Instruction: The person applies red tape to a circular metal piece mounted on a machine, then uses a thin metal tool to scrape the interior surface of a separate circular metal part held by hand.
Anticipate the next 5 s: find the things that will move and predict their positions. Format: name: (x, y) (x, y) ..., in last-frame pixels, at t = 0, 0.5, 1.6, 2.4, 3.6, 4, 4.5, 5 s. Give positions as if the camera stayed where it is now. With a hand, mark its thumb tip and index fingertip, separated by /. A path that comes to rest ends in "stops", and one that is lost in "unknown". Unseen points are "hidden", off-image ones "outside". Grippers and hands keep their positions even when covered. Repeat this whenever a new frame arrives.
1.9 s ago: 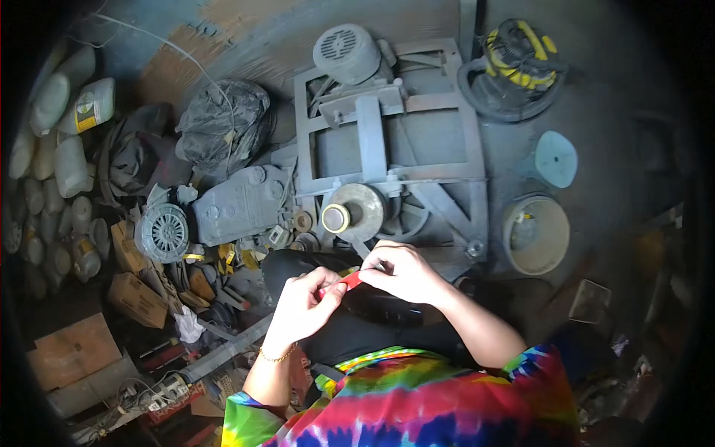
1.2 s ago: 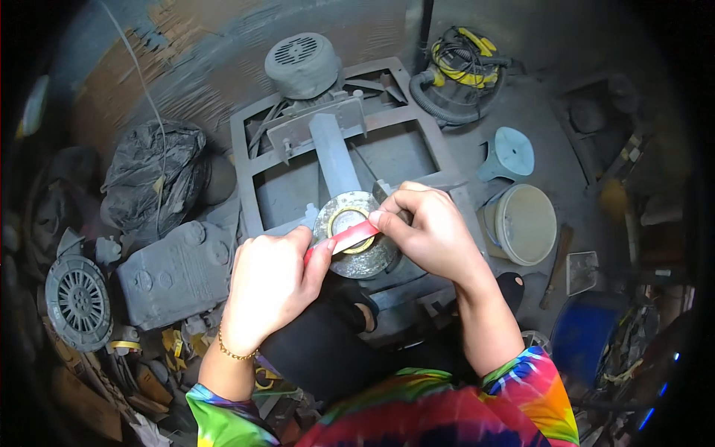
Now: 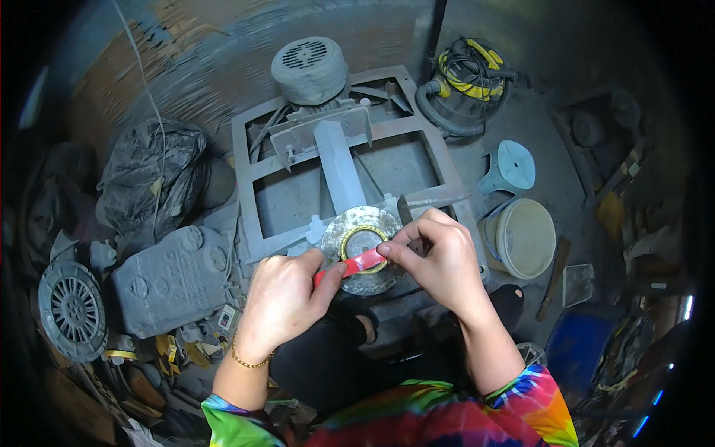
roll of red tape: (332, 273) (335, 270) (346, 268) (348, 267) (323, 275) (323, 277) (326, 277) (332, 273)
thin metal blade: (404, 211) (418, 203) (365, 264) (363, 258) (356, 266) (356, 266) (357, 265) (363, 266)
left hand: (339, 268)/(313, 281) (341, 269)/(319, 277) (344, 267)/(328, 268) (344, 268)/(329, 267) (343, 267)/(317, 274) stops
right hand: (388, 249)/(405, 242) (416, 250)/(408, 230) (379, 296)/(372, 257) (377, 289)/(375, 255) (363, 299)/(362, 276) (358, 296)/(364, 283) (357, 292)/(368, 291) (359, 285)/(372, 285)

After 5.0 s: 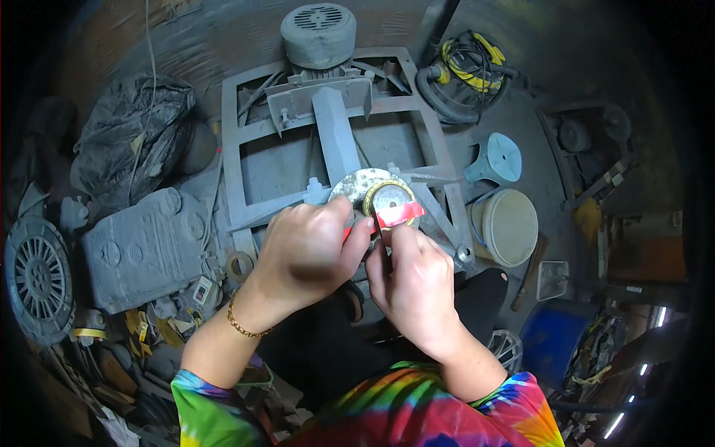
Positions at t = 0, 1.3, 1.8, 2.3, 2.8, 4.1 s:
roll of red tape: (347, 234) (343, 198) (342, 220) (349, 219) (342, 222) (351, 214)
thin metal blade: (382, 227) (416, 154) (414, 175) (413, 177) (413, 177) (381, 207)
left hand: (364, 224)/(333, 233) (349, 193)/(323, 213) (346, 215)/(330, 231) (344, 220)/(332, 226) (353, 221)/(338, 221) (358, 215)/(336, 220)
right hand: (376, 248)/(391, 248) (412, 183)/(413, 182) (413, 198)/(416, 198) (412, 206)/(416, 203) (412, 206)/(420, 205) (391, 239)/(394, 192)

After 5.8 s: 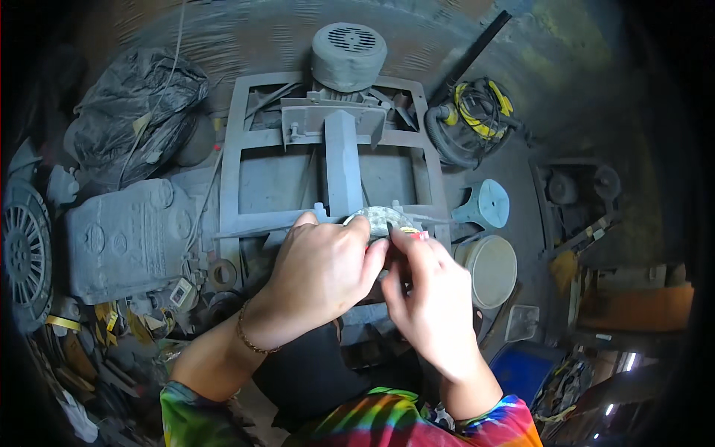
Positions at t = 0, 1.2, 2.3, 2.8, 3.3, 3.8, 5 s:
roll of red tape: hidden (100, 351) (69, 297) (93, 298) (79, 292) (44, 302) (42, 321)
thin metal blade: (390, 232) hidden hidden hidden hidden hidden (431, 301)
left hand: (381, 246)/(356, 252) (114, 366)/(119, 362) (79, 306)/(75, 303) (95, 301)/(92, 299) (82, 295)/(80, 294) (51, 309)/(45, 308) (374, 275)/(395, 252)
right hand: (395, 268)/(403, 238) (459, 284)/(470, 243) (449, 320)/(455, 290) (444, 326)/(450, 295) (443, 326)/(449, 295) (442, 335)/(447, 308) (435, 320)/(444, 303)

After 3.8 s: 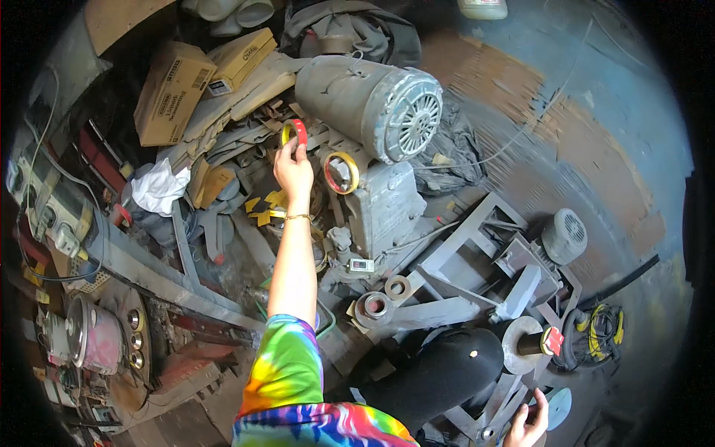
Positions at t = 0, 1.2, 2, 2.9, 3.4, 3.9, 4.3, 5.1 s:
roll of red tape: (294, 135) (334, 143) stops
thin metal blade: hidden (535, 380) (557, 370) (553, 381) (556, 360) (547, 345) stops
left hand: (302, 147)/(297, 139) (525, 344)/(544, 338) (516, 368)/(547, 348) (523, 354)/(548, 342) (532, 331)/(534, 327) (533, 345)/(531, 343) stops
right hand: (526, 404)/(538, 391) (528, 394)/(539, 387) (554, 383)/(561, 377) (549, 393)/(556, 388) (553, 375)/(560, 368) (544, 362)/(552, 354) stops

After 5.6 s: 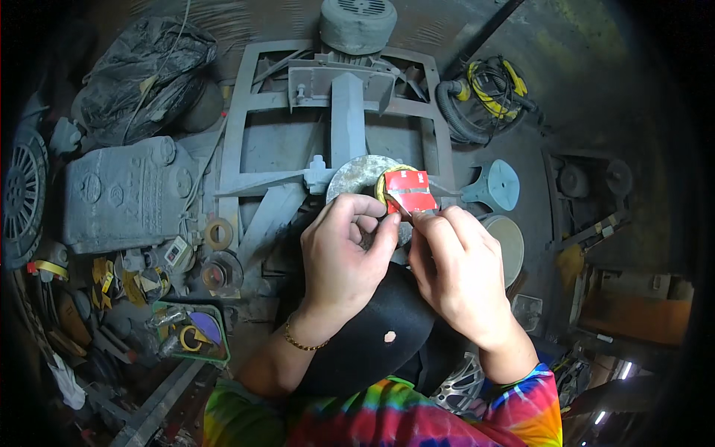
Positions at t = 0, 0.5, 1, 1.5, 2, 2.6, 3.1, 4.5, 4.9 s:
thin metal blade: (398, 207) (400, 207) (398, 208) (421, 214) (471, 238) (478, 260) (469, 287) (463, 288) (450, 245)
round metal spindle head with yellow rim: (404, 192) (404, 192) (404, 192) (404, 192) (404, 192) (404, 192) (404, 192) (382, 179) (405, 190)
left hand: (392, 219)/(377, 214) (389, 212)/(385, 214) (389, 211)/(384, 213) (366, 211)/(361, 211) (303, 247)/(283, 252) (273, 231)/(270, 230) (516, 284)/(527, 264) (371, 145)/(367, 155) (327, 166)/(325, 159)
right hand: (417, 243)/(422, 223) (416, 239)/(421, 215) (418, 239)/(421, 217) (441, 242)/(446, 224) (478, 258)/(486, 248) (481, 278)/(487, 269) (467, 300)/(470, 295) (464, 302)/(468, 298) (453, 265)/(462, 253)

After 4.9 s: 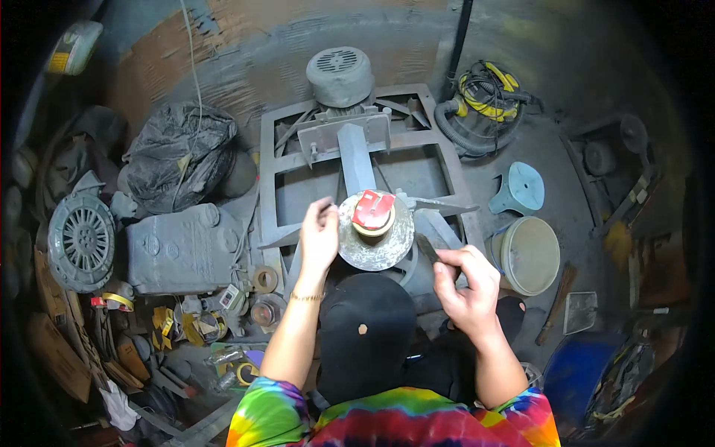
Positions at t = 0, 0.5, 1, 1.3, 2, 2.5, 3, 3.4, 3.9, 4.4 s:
thin metal blade: (428, 249) (371, 225) (370, 227) (370, 228) (364, 220) (371, 226) (368, 226) (392, 238) (515, 265) hidden
left hand: (332, 208)/(332, 203) (363, 238)/(357, 231) (366, 229)/(361, 230) (368, 231)/(362, 231) (366, 230)/(363, 231) (368, 233)/(364, 232) (358, 232)/(353, 232) (381, 281)/(378, 271) (404, 285)/(408, 270) (437, 299)/(432, 280)
right hand: (436, 266)/(440, 253) (389, 247)/(388, 233) (387, 248)/(388, 235) (383, 252)/(387, 240) (377, 247)/(386, 239) (394, 249)/(396, 238) (397, 247)/(397, 235) (412, 276)/(397, 256) (489, 259)/(490, 253) (452, 293)/(455, 290)

